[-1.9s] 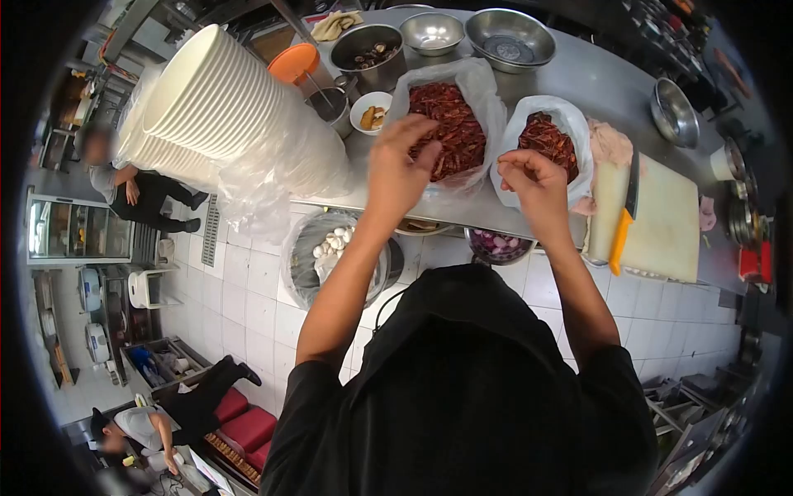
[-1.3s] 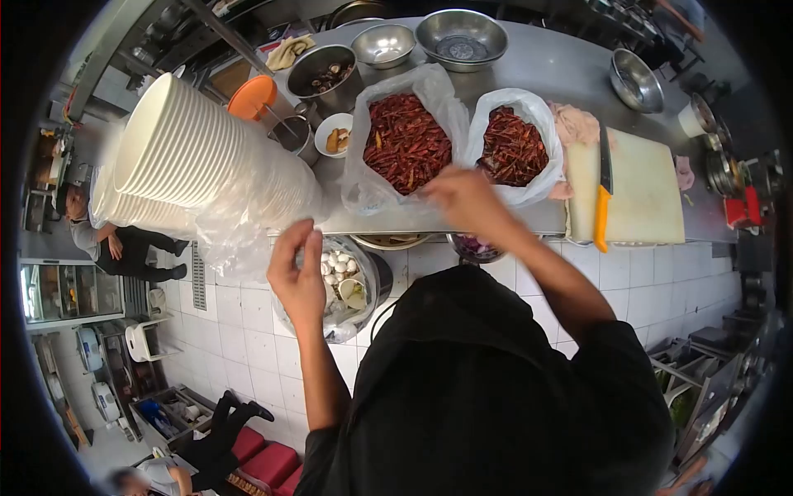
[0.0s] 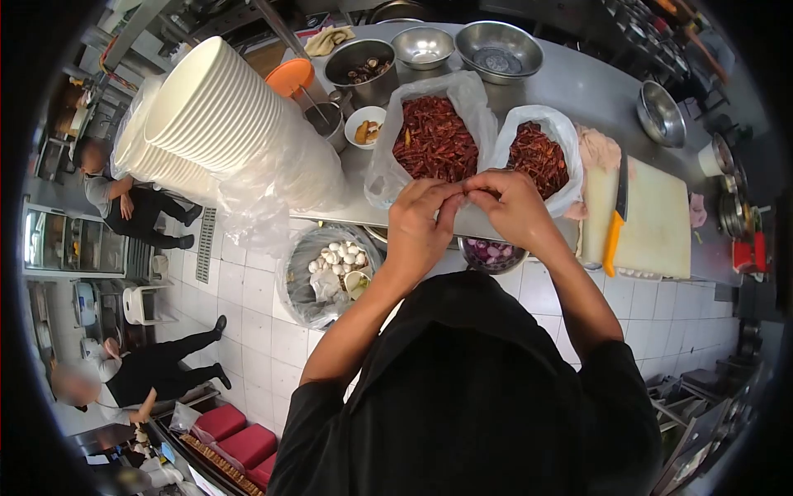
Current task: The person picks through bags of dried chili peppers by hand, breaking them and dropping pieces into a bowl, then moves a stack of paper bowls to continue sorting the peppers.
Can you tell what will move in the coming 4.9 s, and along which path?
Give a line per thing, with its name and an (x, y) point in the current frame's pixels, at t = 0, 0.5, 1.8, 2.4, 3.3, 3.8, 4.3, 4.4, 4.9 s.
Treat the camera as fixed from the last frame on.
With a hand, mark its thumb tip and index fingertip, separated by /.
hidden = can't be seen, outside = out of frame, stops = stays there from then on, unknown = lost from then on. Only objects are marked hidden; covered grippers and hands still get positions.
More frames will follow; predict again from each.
left hand: (458, 200)/(457, 188) (463, 200)/(467, 196) (348, 250)/(347, 241) (408, 232)/(406, 218) (468, 214)/(470, 206) (444, 155)/(439, 135) (374, 177)/(366, 161) (368, 213)/(363, 200) (413, 225)/(408, 210)
right hand: (475, 196)/(469, 188) (476, 199)/(469, 198) (556, 157)/(554, 153) (529, 148)/(531, 147) (483, 212)/(480, 205) (495, 190)/(493, 184) (420, 236)/(423, 229) (493, 191)/(495, 189) (533, 162)/(530, 150)

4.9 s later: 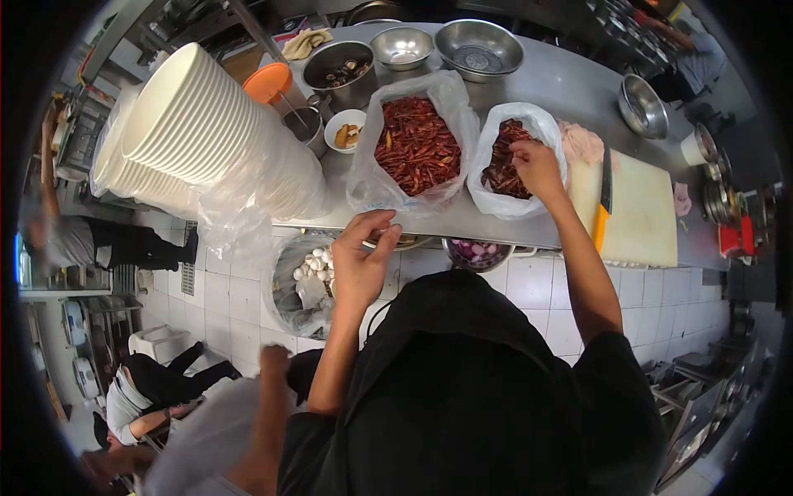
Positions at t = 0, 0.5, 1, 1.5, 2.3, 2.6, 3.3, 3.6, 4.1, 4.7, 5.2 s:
dried red chili pepper: (514, 154) (489, 185) (479, 201) hidden hidden hidden hidden hidden hidden hidden hidden
left hand: (398, 230)/(393, 215) (480, 200)/(483, 180) (473, 206)/(473, 196) (450, 194)/(461, 192) (322, 230)/(316, 213) (338, 281)/(336, 271) (473, 221)/(470, 207) (543, 187)/(546, 164) (542, 175)/(539, 162) (537, 169)/(532, 161) (541, 172)/(543, 166)
right hand: (517, 160)/(513, 148) (504, 185)/(496, 177) (484, 205)/(481, 204) (506, 204)/(507, 204) (367, 278)/(354, 275) (518, 182)/(509, 172) (540, 171)/(534, 171) (555, 174)/(548, 171) (561, 169)/(554, 163) (551, 167)/(544, 161) (552, 172)/(550, 169)

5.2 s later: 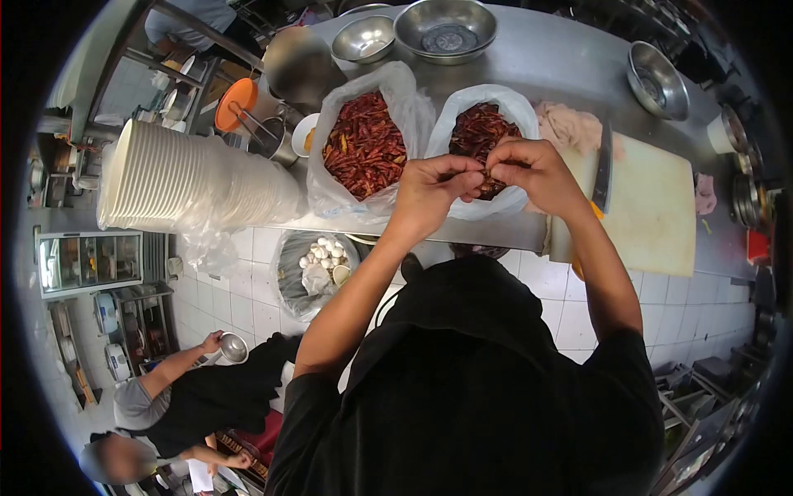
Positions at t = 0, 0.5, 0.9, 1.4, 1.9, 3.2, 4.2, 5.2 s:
dried red chili pepper: (484, 172) (441, 145) hidden hidden hidden hidden hidden hidden
left hand: (477, 175)/(482, 168) (435, 147)/(437, 141) (355, 152)/(348, 138) (195, 326)/(191, 318) (229, 296)/(227, 287) (483, 179)/(487, 162) (221, 223)/(211, 210) (315, 249)/(309, 238)
right hand: (494, 174)/(491, 170) (499, 143)/(496, 141) (474, 120)/(469, 116) (275, 233)/(264, 227) (377, 224)/(373, 220) (505, 176)/(506, 171) (296, 238)/(291, 224) (470, 139)/(470, 136)

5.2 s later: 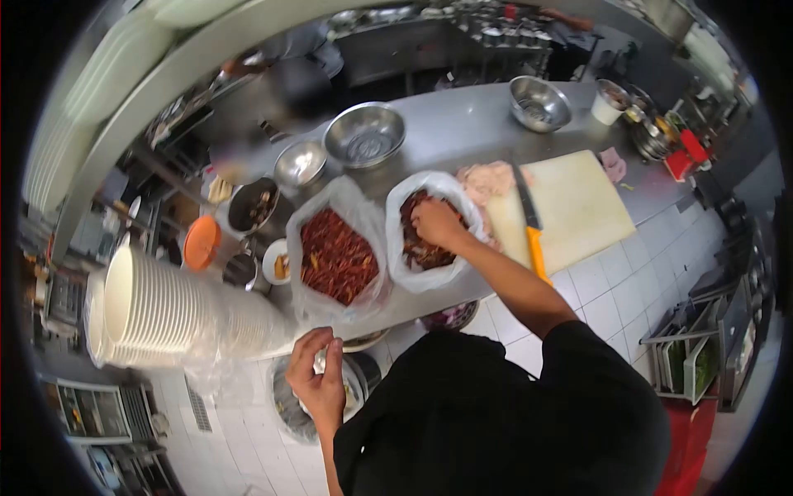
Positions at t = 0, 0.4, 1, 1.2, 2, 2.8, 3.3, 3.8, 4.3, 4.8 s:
dried red chili pepper: hidden (431, 231) (438, 217) (441, 213) (443, 216) hidden hidden hidden hidden hidden
dried red chili pepper: hidden hidden hidden hidden hidden hidden hidden (397, 241) (388, 275) hidden
left hand: (336, 344)/(328, 335) (422, 249)/(414, 231) (431, 224)/(431, 219) (439, 221)/(436, 213) (440, 225)/(439, 215) (393, 246)/(397, 240) (342, 256)/(334, 249) (395, 252)/(392, 243) (384, 282)/(386, 277) (328, 271)/(329, 254)
right hand: (417, 222)/(416, 221) (437, 224)/(435, 223) (448, 216)/(443, 217) (446, 214)/(443, 217) (447, 215)/(445, 218) (446, 224)/(444, 226) (440, 205)/(435, 207) (401, 236)/(397, 240) (389, 269)/(389, 274) (399, 240)/(395, 237)

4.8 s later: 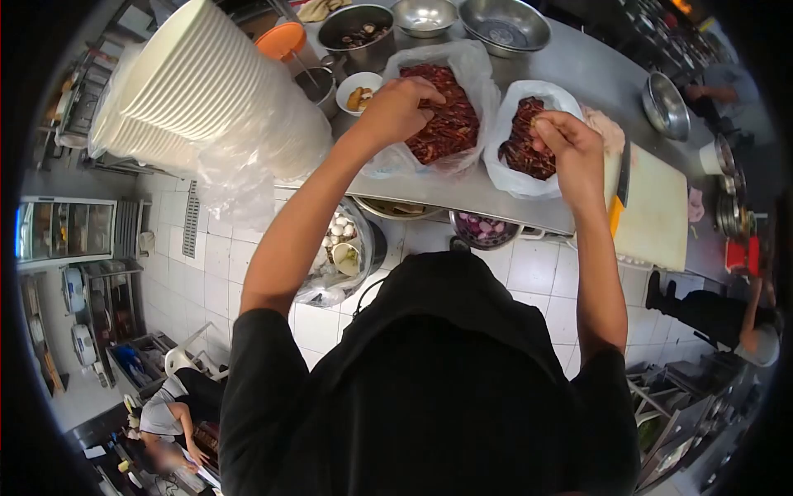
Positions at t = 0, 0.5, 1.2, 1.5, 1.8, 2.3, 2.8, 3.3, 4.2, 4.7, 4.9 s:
dried red chili pepper: hidden hidden hidden hidden hidden (533, 149) (493, 156) (483, 161) hidden hidden hidden
left hand: (431, 115)/(440, 99) (326, 193)/(324, 172) (403, 205)/(402, 193) (434, 195)/(432, 182) (445, 192)/(443, 179) (496, 172)/(494, 149) (485, 164)/(485, 154) (471, 167)/(477, 159) (339, 209)/(336, 194) (421, 209)/(421, 193) (494, 186)/(495, 165)
right hand: (538, 124)/(533, 119) (343, 249)/(338, 247) (554, 162)/(555, 159) (554, 162)/(554, 163) (557, 158)/(555, 157) (543, 154)/(541, 148) (503, 166)/(498, 155) (499, 163)/(494, 160) (487, 176)/(480, 166) (564, 165)/(560, 161) (572, 157)/(569, 154)

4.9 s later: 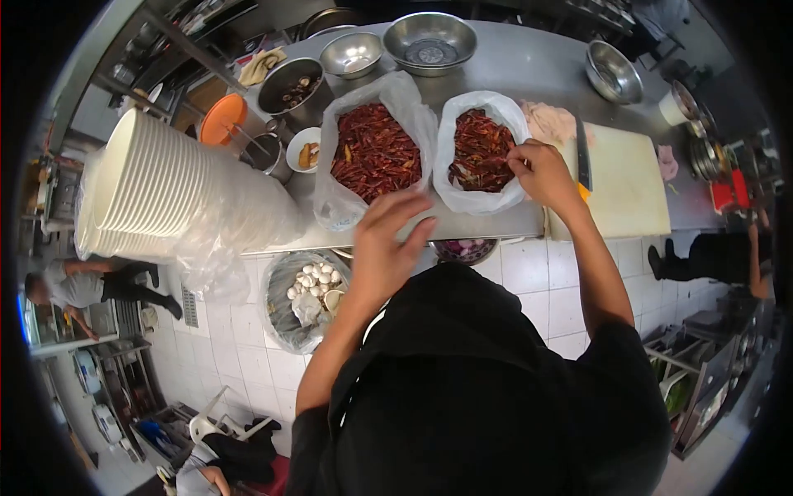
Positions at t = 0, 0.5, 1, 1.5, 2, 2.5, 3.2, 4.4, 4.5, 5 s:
dried red chili pepper: (506, 160) (470, 168) hidden hidden hidden hidden hidden hidden hidden hidden
left hand: (431, 222)/(427, 201) (462, 174)/(461, 163) (431, 194)/(436, 186) (317, 166)/(316, 151) (313, 288)/(310, 276) (391, 246)/(388, 230) (498, 160)/(498, 148) (302, 231)/(299, 216) (305, 262)/(302, 250) (371, 242)/(368, 229)
right hand: (515, 162)/(513, 161) (481, 170)/(477, 165) (464, 194)/(456, 191) (342, 280)/(333, 280) (507, 170)/(501, 163) (505, 173)/(501, 171) (514, 154)/(510, 150) (381, 252)/(380, 250) (450, 191)/(447, 190) (475, 165)/(470, 160)

